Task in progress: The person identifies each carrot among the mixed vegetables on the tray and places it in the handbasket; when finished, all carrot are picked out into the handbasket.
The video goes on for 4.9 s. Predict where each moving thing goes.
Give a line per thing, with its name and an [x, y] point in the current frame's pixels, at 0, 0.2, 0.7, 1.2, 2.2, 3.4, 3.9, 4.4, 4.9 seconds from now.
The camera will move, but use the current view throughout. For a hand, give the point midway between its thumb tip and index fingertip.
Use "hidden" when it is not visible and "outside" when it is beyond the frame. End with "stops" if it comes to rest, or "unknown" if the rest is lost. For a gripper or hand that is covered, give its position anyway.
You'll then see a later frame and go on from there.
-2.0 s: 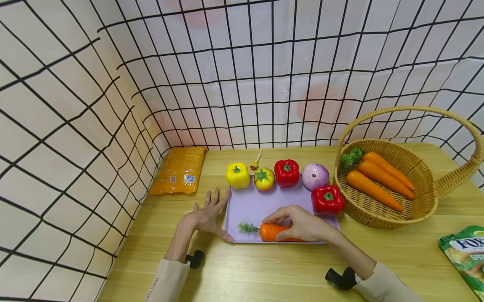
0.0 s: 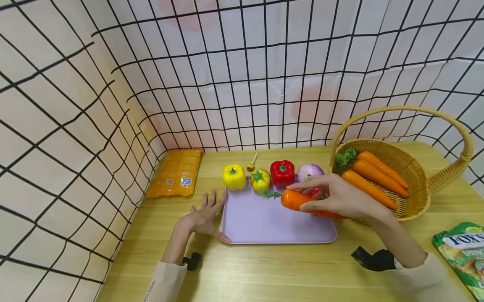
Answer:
orange carrot with green top: [310, 204] [331, 188] [384, 174] [393, 164] [377, 176] [372, 186] stops
right hand: [298, 199] [320, 183] [366, 165] [381, 150] [361, 165] [356, 175] stops

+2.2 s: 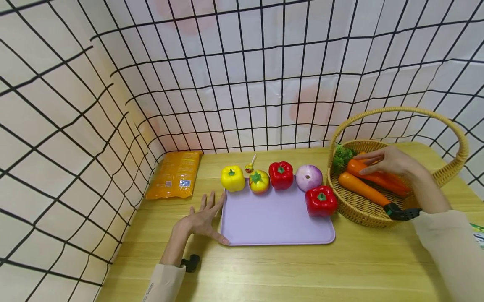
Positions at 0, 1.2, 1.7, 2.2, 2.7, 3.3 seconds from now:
orange carrot with green top: [375, 176] [370, 186] [369, 187] [367, 187] [368, 187] hidden
right hand: [359, 166] [354, 175] stops

